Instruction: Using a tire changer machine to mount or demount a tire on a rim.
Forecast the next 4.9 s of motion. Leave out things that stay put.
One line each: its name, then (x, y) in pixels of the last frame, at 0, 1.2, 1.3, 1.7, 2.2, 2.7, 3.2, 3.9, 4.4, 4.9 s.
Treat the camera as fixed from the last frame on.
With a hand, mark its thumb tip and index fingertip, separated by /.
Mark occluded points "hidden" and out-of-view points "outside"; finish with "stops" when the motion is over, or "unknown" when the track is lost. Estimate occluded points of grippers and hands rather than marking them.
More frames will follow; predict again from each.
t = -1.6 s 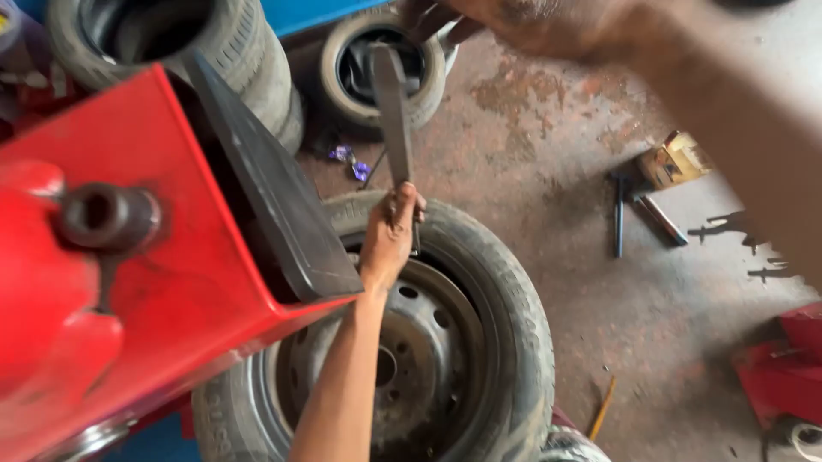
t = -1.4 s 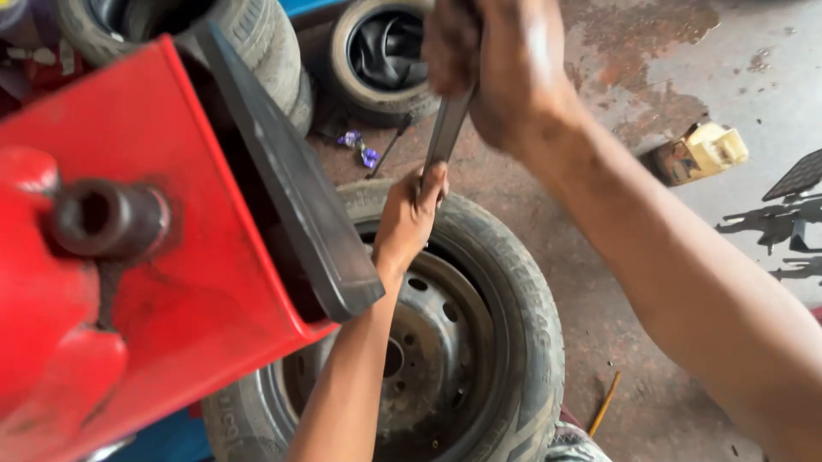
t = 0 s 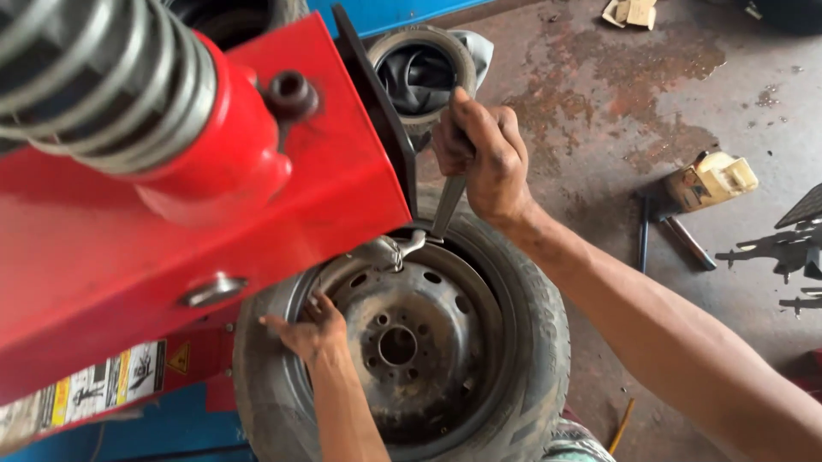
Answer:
flat steel tire lever: (452, 186) (459, 257) (466, 240) (479, 267) (490, 280) (481, 271) (424, 363) (434, 347) (420, 384) (409, 388)
worn black car tire: (401, 340) (405, 341) (411, 321) (442, 369) (442, 369) (406, 344) (415, 331) (402, 319) (372, 318) (390, 319)
left hand: (259, 319)/(297, 313) (250, 330)/(295, 296) (263, 329)/(306, 296) (424, 252)/(461, 250) (416, 267)/(426, 264) (292, 256)/(326, 234) (331, 306)/(353, 301) (484, 454)/(432, 405) (471, 430)/(404, 409) (448, 432)/(385, 409)
right hand: (466, 96)/(472, 156) (469, 217)/(472, 231) (482, 261)/(489, 270) (495, 288)/(504, 290) (532, 294)/(519, 317) (513, 272)/(503, 294) outside (459, 258)/(467, 226) (428, 220)/(431, 174) (449, 229)/(448, 173)

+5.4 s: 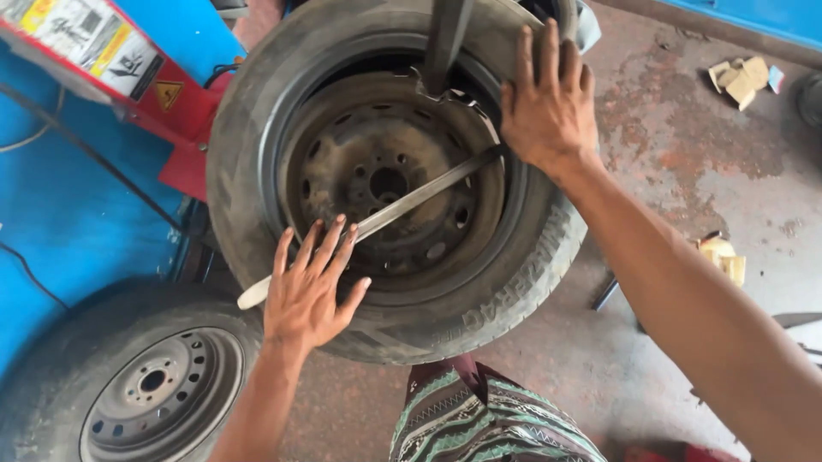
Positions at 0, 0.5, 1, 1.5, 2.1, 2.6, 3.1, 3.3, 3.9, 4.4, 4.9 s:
flat steel tire lever: (370, 226) (361, 222) (360, 211) (350, 193) (341, 178) (333, 166) (337, 144) (342, 137) (334, 130) (363, 134) (433, 49)
worn black car tire: (396, 177) (408, 179) (418, 185) (416, 186) (407, 192) (400, 192) (409, 187) (407, 187) (403, 189) (453, 175) (475, 165)
left hand: (364, 278)/(346, 222) (364, 251)/(333, 205) (346, 232)/(330, 187) (327, 200)/(320, 156) (343, 164)/(303, 122) (369, 163)/(304, 118) (414, 187)/(340, 158) (421, 191)/(347, 166) (531, 149)/(459, 153) (604, 149)/(468, 133) (625, 137)/(501, 136)
right hand: (500, 87)/(523, 28) (518, 84)/(538, 25) (527, 89)/(541, 31) (523, 91)/(539, 31) (517, 97)/(533, 38) (520, 95)/(537, 33) (527, 65)/(528, 17) (522, 76)/(529, 16) outside (390, 109)/(326, 88) (438, 46)/(424, 24)

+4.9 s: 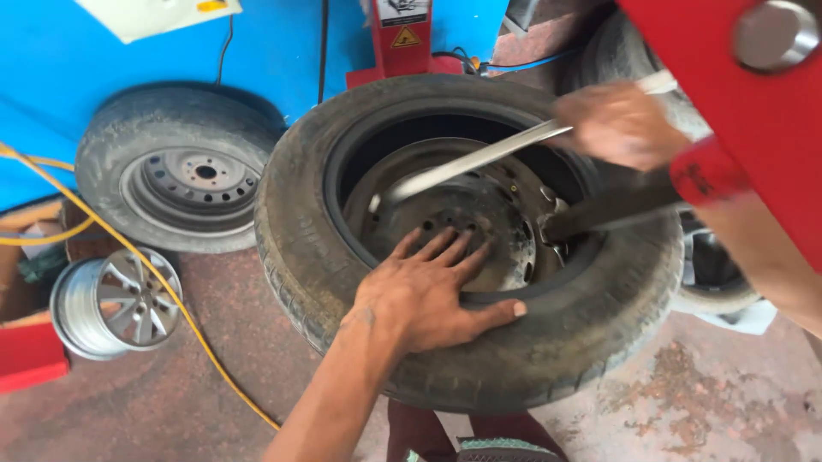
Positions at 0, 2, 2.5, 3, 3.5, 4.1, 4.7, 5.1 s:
worn black car tire: (469, 237) hidden hidden (557, 221) (613, 266) (568, 227) (548, 233) (552, 213)
red tire changer swing arm with mounting head: (745, 103) (745, 103) (745, 103) (745, 103) outside outside outside outside
right hand: (555, 153)/(565, 132) (566, 323)/(564, 318) (552, 311)/(551, 299) (801, 264)/(792, 255) outside outside outside (666, 277)/(658, 254)

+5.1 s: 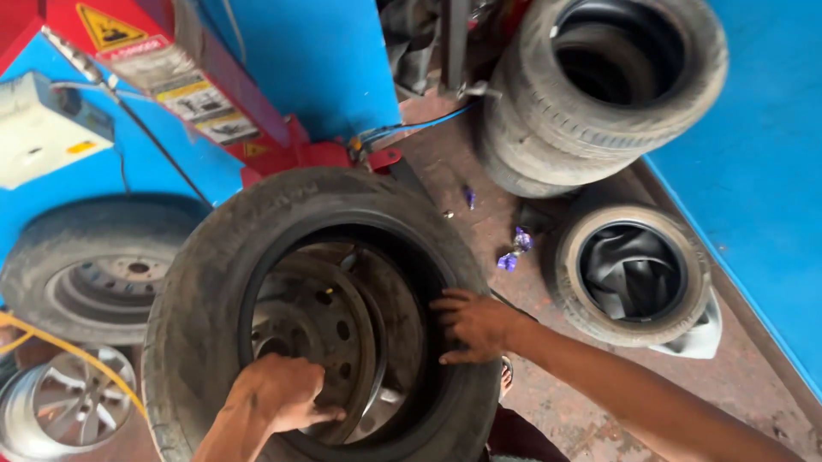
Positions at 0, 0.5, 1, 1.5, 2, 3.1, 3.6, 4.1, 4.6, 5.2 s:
worn black car tire: (327, 327) (424, 275) (679, 166) (660, 38) (636, 61) hidden hidden hidden hidden hidden
steel wheel rim with yellow valve cap: (295, 346) (295, 346) (295, 346) (295, 346) (295, 346) (339, 315) (303, 329) (324, 325) (327, 332) (328, 343)
left hand: (339, 427)/(289, 416) (358, 384)/(365, 371) (603, 231)/(598, 217) (625, 92)/(605, 73) (612, 142)/(602, 118) (428, 328)/(407, 305) (402, 351)/(373, 332) (400, 308)/(388, 265) (408, 311)/(391, 270) (413, 374)/(405, 317)
right hand: (447, 367)/(453, 340) (539, 276)/(549, 262) (766, 187)/(783, 182) (708, 88)/(709, 84) (682, 90)/(675, 92) (433, 321)/(432, 302) (447, 304)/(453, 297) (406, 330)/(417, 331) (405, 342)/(415, 339) (404, 325)/(414, 321)

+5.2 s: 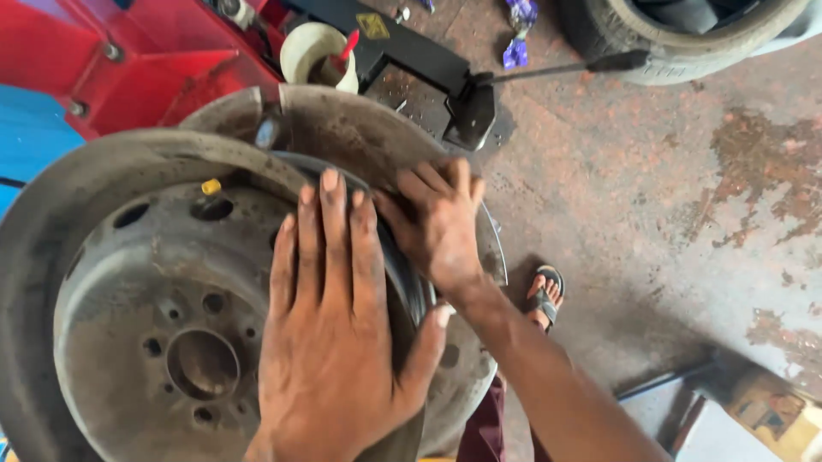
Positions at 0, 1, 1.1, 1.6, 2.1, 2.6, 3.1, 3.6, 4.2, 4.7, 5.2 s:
steel wheel rim with yellow valve cap: (202, 362) (200, 382) (207, 371) (212, 369) (199, 380) (209, 378) (203, 380) (205, 375) (191, 351) (160, 349) (144, 344)
round metal clamping turntable: (360, 231) (360, 231) (360, 231) (360, 231) (360, 231) (360, 231) (360, 231) (360, 231) (360, 231) (350, 204) (346, 204)
small piece of sandpaper: hidden hidden hidden (456, 258) (458, 312) hidden hidden hidden hidden hidden hidden
left hand: (441, 316)/(351, 206) (393, 294)/(311, 203) (391, 295)/(311, 204) (392, 284)/(316, 202) (391, 282)/(314, 197) (391, 286)/(310, 201) (395, 289)/(314, 202) (392, 282)/(315, 194) (393, 274)/(311, 186) (366, 277)/(289, 190) (359, 274)/(290, 193)
right hand: (396, 219)/(410, 203) (410, 249)/(422, 230) (407, 243)/(422, 224) (429, 261)/(450, 243) (422, 272)/(441, 251) (423, 266)/(444, 247) (434, 297)/(446, 277) (430, 289)/(440, 273) (393, 202)/(399, 184) (384, 215)/(375, 186) (335, 171)/(331, 141)

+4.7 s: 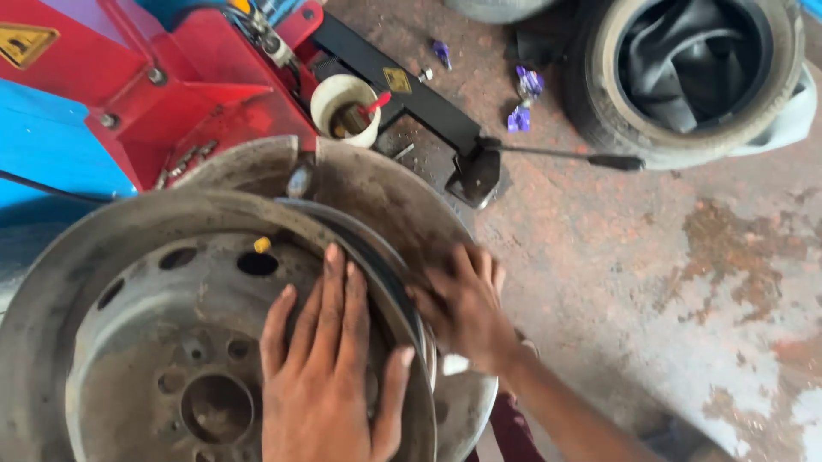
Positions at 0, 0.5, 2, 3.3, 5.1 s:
steel wheel rim with yellow valve cap: (216, 404) (204, 399) (238, 358) (237, 366) (219, 369)
round metal clamping turntable: (366, 257) (360, 252) (395, 241) (391, 253) (373, 245)
left hand: (395, 348)/(340, 265) (387, 344)/(338, 266) (374, 355)/(381, 331) (390, 395)/(366, 327) (362, 385)/(289, 315)
right hand: (403, 278)/(396, 249) (365, 235)/(363, 205) (437, 365)/(445, 342) (420, 347)/(424, 327) (412, 285)/(429, 274)

